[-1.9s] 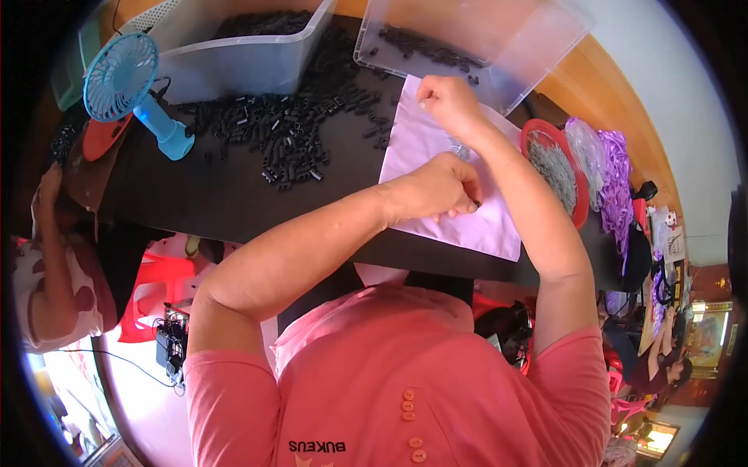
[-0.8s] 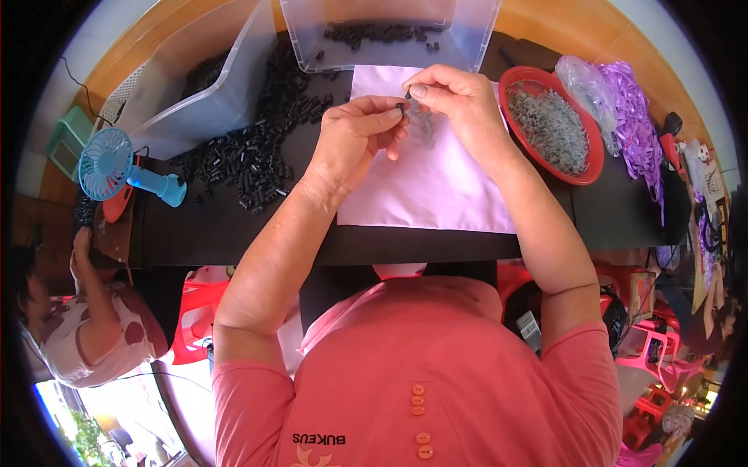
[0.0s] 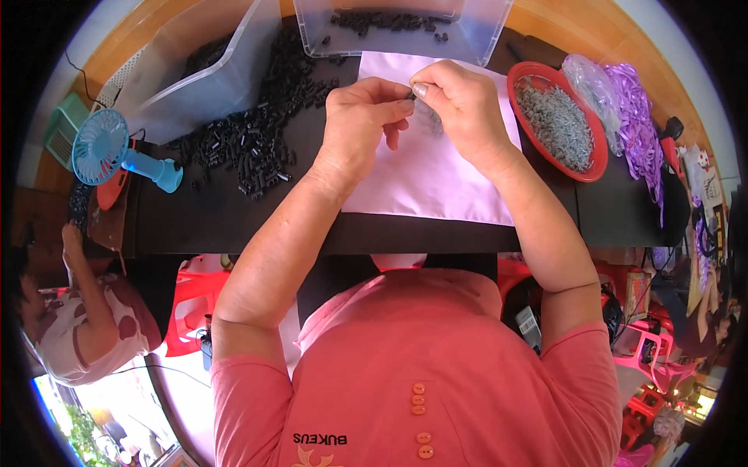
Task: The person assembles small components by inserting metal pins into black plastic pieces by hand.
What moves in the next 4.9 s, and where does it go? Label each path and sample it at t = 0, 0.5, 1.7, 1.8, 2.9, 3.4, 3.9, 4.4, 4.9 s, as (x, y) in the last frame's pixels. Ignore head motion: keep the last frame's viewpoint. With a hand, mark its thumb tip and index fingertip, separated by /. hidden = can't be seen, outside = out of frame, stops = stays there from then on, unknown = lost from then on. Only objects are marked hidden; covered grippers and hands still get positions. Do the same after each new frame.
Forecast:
small black plastic plunger: (409, 98) (403, 94) (192, 19) (192, 19) hidden hidden hidden hidden hidden
black plastic sleeve: (411, 95) (404, 90) (192, 19) (192, 19) hidden hidden hidden hidden hidden
small metal spring pin: hidden hidden hidden hidden (419, 61) (402, 76) (395, 94) (398, 91) (404, 86)
small black plastic plunger: hidden hidden hidden hidden hidden hidden (343, 109) (346, 121) (402, 100)
left hand: (409, 104)/(410, 99) (399, 101)/(399, 97) (213, 15)/(213, 10) (216, 21)/(213, 13) (405, 52)/(413, 59) (338, 119)/(336, 110) (333, 123)/(330, 117) (340, 125)/(343, 112) (399, 106)/(397, 98)
right hand: (421, 89)/(423, 87) (415, 102)/(414, 94) (464, 50)/(468, 41) (459, 50)/(462, 42) (420, 67)/(417, 58) (411, 78)/(406, 78) (406, 93)/(405, 98) (407, 91)/(407, 94) (410, 84)/(415, 82)

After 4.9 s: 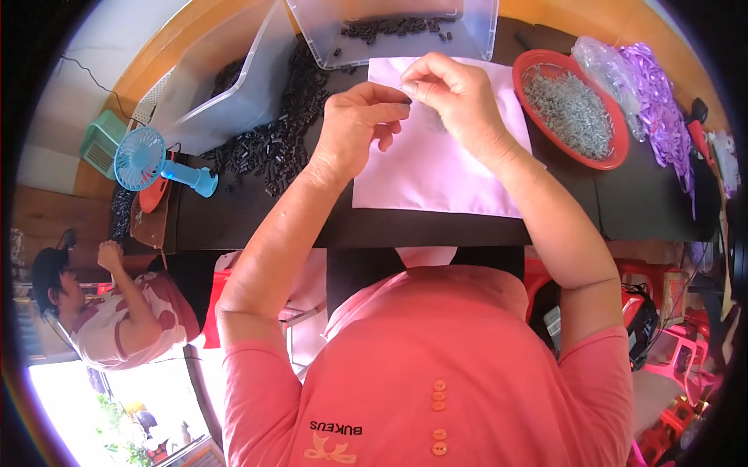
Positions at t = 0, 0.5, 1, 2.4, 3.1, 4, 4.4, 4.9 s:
small black plastic plunger: (407, 102) (404, 90) (404, 91) (347, 53) (337, 50) (370, 70) (405, 89) (402, 89)
black plastic sleeve: hidden hidden hidden hidden (380, 112) (396, 99) (405, 76) (404, 84)
left hand: (402, 108)/(402, 101) (396, 89)/(399, 85) (404, 99)/(401, 73) (339, 56)/(347, 57) (324, 54)/(337, 53) (362, 72)/(372, 74) (394, 89)/(405, 90) (396, 90)/(403, 90)
right hand: (409, 87)/(413, 84) (413, 87)/(413, 87) (420, 83)/(417, 83) (372, 113)/(367, 112) (394, 102)/(390, 99) (403, 94)/(395, 93) (412, 68)/(404, 72) (410, 78)/(406, 77)

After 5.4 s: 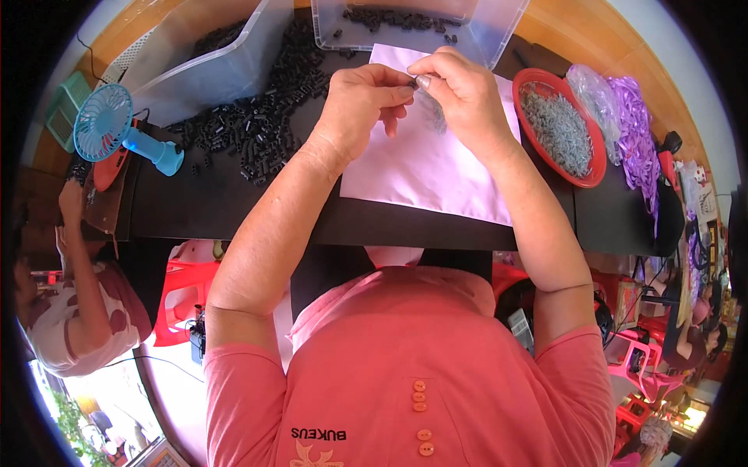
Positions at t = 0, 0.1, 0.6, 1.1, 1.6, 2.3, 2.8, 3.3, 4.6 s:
small black plastic plunger: (414, 88) (413, 87) (407, 83) (420, 89) (419, 92) outside hidden hidden hidden
black plastic sleeve: (415, 83) (414, 82) (407, 78) (422, 84) (421, 86) outside hidden hidden hidden
left hand: (408, 89)/(412, 87) (408, 91)/(412, 90) (402, 85)/(406, 87) (408, 84)/(415, 91) (403, 73)/(412, 88) (234, 5)/(230, 2) (345, 97)/(345, 88) (344, 89)/(344, 85) (391, 130)/(387, 126)
right hand: (429, 80)/(422, 72) (428, 82)/(419, 75) (412, 97)/(412, 76) (419, 97)/(424, 82) (414, 97)/(430, 86) (407, 119)/(408, 102) (416, 127)/(417, 115) (441, 128)/(437, 122) (443, 131)/(437, 128)

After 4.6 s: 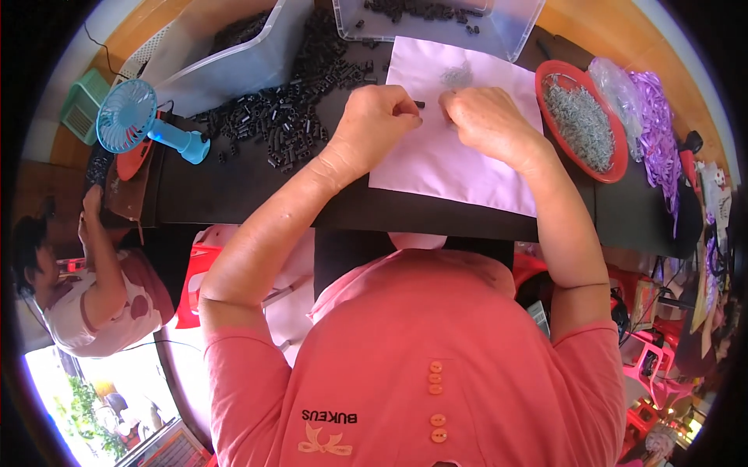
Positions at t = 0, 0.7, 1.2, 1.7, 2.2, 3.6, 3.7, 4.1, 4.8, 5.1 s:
small black plastic plunger: (418, 105) (420, 89) (417, 83) (387, 58) (394, 59) (445, 115) (447, 117) hidden hidden hidden
left hand: (416, 121)/(412, 117) (415, 98)/(415, 91) (408, 81)/(413, 79) (377, 54)/(386, 49) (388, 63)/(394, 59) (440, 122)/(438, 115) (441, 123)/(439, 117) stops
right hand: (467, 122)/(461, 118) (463, 97)/(460, 93) (431, 83)/(423, 76) (419, 85)/(414, 83) (419, 110)/(417, 108) (436, 71)/(423, 65) (426, 63)/(416, 56) (373, 77)/(361, 67) (358, 82)/(361, 74) (423, 64)/(419, 57)

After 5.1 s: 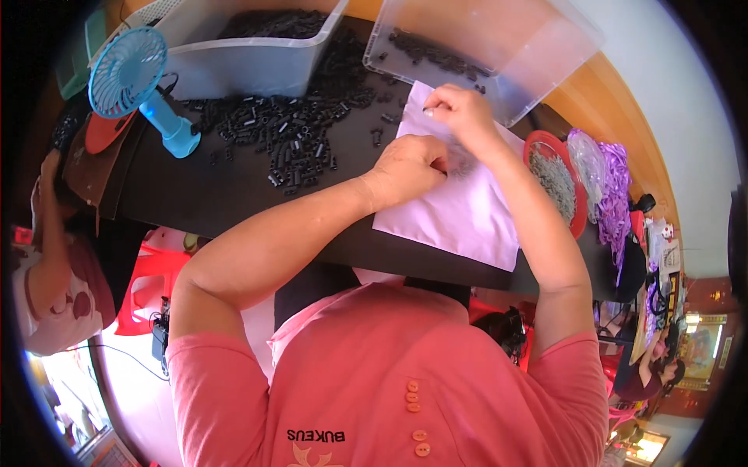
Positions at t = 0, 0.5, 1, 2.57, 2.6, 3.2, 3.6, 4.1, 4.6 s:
small black plastic plunger: hidden (441, 174) (434, 134) (427, 134) (429, 134) (443, 146) hidden hidden hidden
black plastic sleeve: hidden hidden (444, 115) (428, 130) (430, 130) (446, 141) hidden hidden hidden
left hand: (439, 178)/(440, 171) (434, 178)/(434, 169) (431, 138)/(432, 139) (425, 139)/(423, 140) (425, 138)/(423, 139) (435, 127)/(436, 138) (426, 103)/(424, 108) (417, 128)/(419, 116) (436, 148)/(438, 144)
right hand: (431, 112)/(429, 105) (427, 115)/(425, 106) (446, 112)/(439, 109) (432, 142)/(436, 130) (432, 144)/(436, 130) (432, 150)/(453, 141) (436, 138)/(457, 113) (492, 115)/(494, 105) (479, 117)/(482, 110)

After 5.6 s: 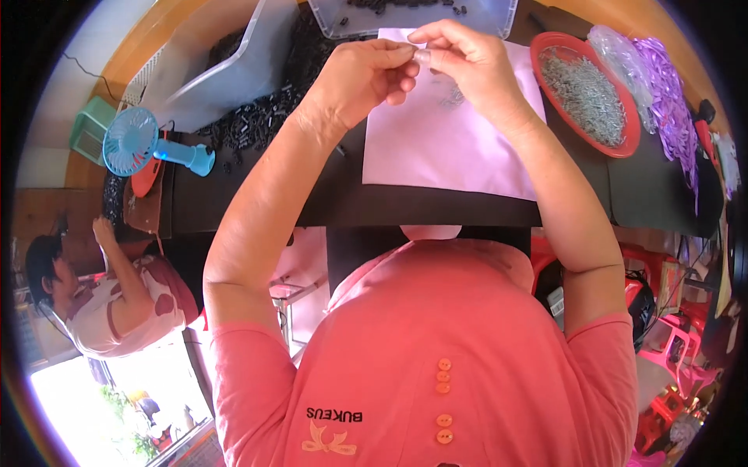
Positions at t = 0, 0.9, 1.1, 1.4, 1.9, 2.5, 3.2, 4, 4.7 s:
small metal spring pin: (418, 49) (392, 91) (393, 87) (400, 88) hidden hidden hidden hidden hidden
small black plastic plunger: (341, 151) (371, 111) (388, 93) (397, 90) (420, 87) (444, 116) (428, 100) (410, 83) (406, 81)
left hand: (404, 46)/(416, 58) (364, 117)/(370, 108) (380, 96)/(388, 92) (395, 94)/(398, 90) (416, 86)/(420, 89) (442, 123)/(443, 117) (445, 126)/(445, 118) (413, 88)/(416, 92) (411, 91)/(412, 90)
right hand: (420, 55)/(417, 47) (400, 88)/(404, 88) (401, 87)/(402, 84) (412, 84)/(410, 79) (434, 79)/(427, 72) (391, 57)/(373, 48) (342, 75)/(342, 68) (421, 75)/(410, 69) (417, 72)/(403, 67)

